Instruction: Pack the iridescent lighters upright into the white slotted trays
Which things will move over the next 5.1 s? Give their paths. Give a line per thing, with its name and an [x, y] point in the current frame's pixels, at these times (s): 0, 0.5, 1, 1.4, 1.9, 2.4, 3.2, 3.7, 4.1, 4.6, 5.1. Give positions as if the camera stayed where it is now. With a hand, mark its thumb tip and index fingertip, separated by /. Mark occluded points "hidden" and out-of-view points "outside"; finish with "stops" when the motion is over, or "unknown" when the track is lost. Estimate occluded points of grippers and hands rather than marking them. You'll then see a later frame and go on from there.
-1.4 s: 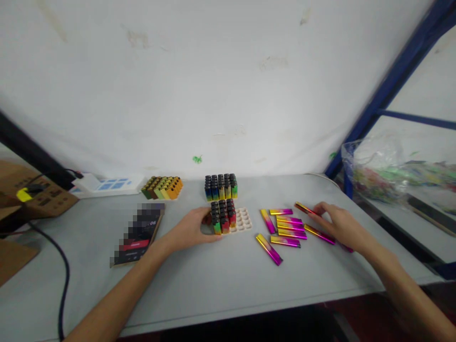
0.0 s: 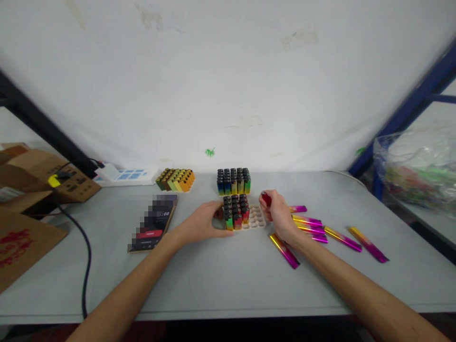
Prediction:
red-gold iridescent lighter: [266, 201] [258, 198] [249, 215] [248, 218] stops
magenta-gold iridescent lighter: [368, 244] [368, 244] [368, 244] [368, 244] [368, 244] [363, 241] [353, 235] [323, 213] stops
magenta-gold iridescent lighter: [283, 219] [283, 219] [283, 219] [283, 219] [283, 219] [283, 219] [283, 219] [283, 219] [283, 219] [283, 219] [273, 185]
magenta-gold iridescent lighter: [314, 238] [314, 238] [314, 238] [314, 238] [314, 238] [314, 238] [314, 238] [314, 238] [298, 235] [317, 228] [317, 228]
right hand: [263, 190]/[267, 206] [258, 191]/[256, 192] [246, 212]/[252, 215] [245, 221]/[251, 219] [242, 223]/[248, 221] [295, 194]/[294, 199] [342, 229]/[338, 223] [351, 224]/[341, 217] [284, 235]/[282, 209] [287, 201]/[285, 196] [270, 188]/[274, 187]

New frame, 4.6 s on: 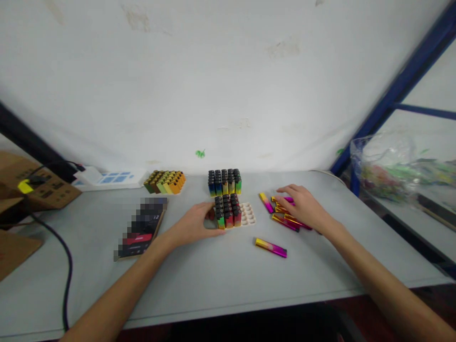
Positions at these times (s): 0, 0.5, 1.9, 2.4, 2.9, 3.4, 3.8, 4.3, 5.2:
magenta-gold iridescent lighter: [266, 202] [263, 186] hidden [244, 200] stops
magenta-gold iridescent lighter: [271, 247] [271, 247] [271, 247] [271, 247] [271, 247] [271, 247] [271, 249] [259, 210] [255, 203]
right hand: [276, 200]/[275, 195] [260, 188]/[264, 188] unknown

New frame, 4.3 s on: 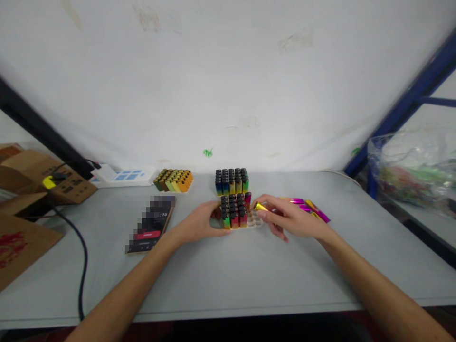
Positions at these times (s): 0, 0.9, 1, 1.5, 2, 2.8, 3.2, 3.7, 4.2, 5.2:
magenta-gold iridescent lighter: [267, 211] [263, 203] [262, 205] [271, 199] [271, 202] [255, 204] [250, 204] stops
magenta-gold iridescent lighter: [293, 200] [293, 200] [293, 200] [293, 200] [293, 200] [293, 200] [293, 200] [288, 200] [284, 192] [274, 204]
right hand: [260, 214]/[252, 214] [255, 202]/[257, 202] [253, 205]/[255, 204] [258, 195]/[267, 210] [257, 200]/[267, 211] [253, 204]/[253, 206] [249, 205]/[250, 203] [279, 201]/[277, 198] [276, 192]/[276, 190] [262, 193]/[267, 204]

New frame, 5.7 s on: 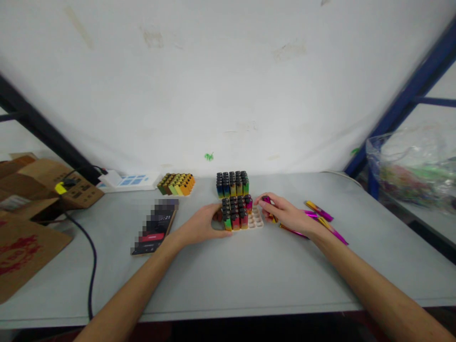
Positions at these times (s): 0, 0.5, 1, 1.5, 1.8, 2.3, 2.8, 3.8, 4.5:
magenta-gold iridescent lighter: [269, 208] [271, 195] [277, 196] [262, 207] [255, 209] [251, 208] stops
magenta-gold iridescent lighter: [299, 208] [299, 208] [299, 208] [299, 208] [299, 208] [299, 208] [302, 210] [274, 199] [271, 205]
right hand: [258, 202]/[259, 208] [262, 193]/[266, 203] [268, 194]/[277, 207] [257, 201]/[261, 209] [254, 206]/[257, 211] [251, 212]/[251, 211] [303, 212]/[302, 211] [268, 194]/[270, 203] [258, 202]/[273, 213]

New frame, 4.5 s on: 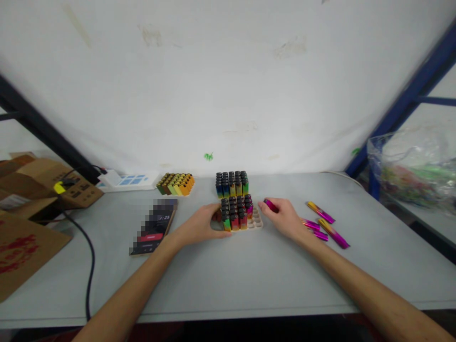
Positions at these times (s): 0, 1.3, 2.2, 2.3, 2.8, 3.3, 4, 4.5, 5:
magenta-gold iridescent lighter: [321, 212] [321, 212] [321, 212] [320, 212] [300, 199] [273, 206] [278, 203] [266, 203] [255, 218]
magenta-gold iridescent lighter: [271, 205] [254, 212] [250, 213] stops
right hand: [258, 202]/[272, 213] [253, 207]/[257, 214] [300, 198]/[303, 200] [313, 207]/[319, 209] [297, 198]/[298, 198] [269, 198]/[269, 207] [266, 201]/[279, 212] [261, 202]/[264, 210] [254, 215]/[255, 219]

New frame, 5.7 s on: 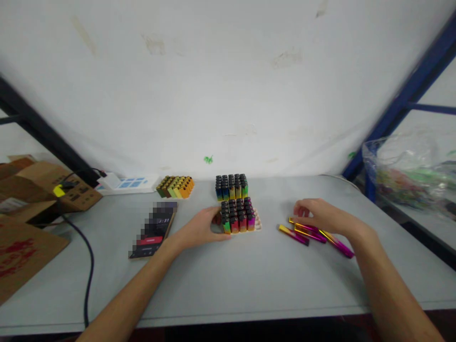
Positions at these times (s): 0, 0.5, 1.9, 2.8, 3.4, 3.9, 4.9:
magenta-gold iridescent lighter: [304, 222] [291, 192] [282, 203] [260, 209] [255, 208] stops
magenta-gold iridescent lighter: [310, 232] [310, 232] hidden hidden hidden [314, 235] [273, 199]
right hand: [293, 219]/[297, 220] [287, 193]/[282, 193] [272, 201]/[284, 212] [259, 209]/[258, 212] [258, 216]/[257, 211] [306, 235]/[302, 229] [275, 197]/[280, 200]

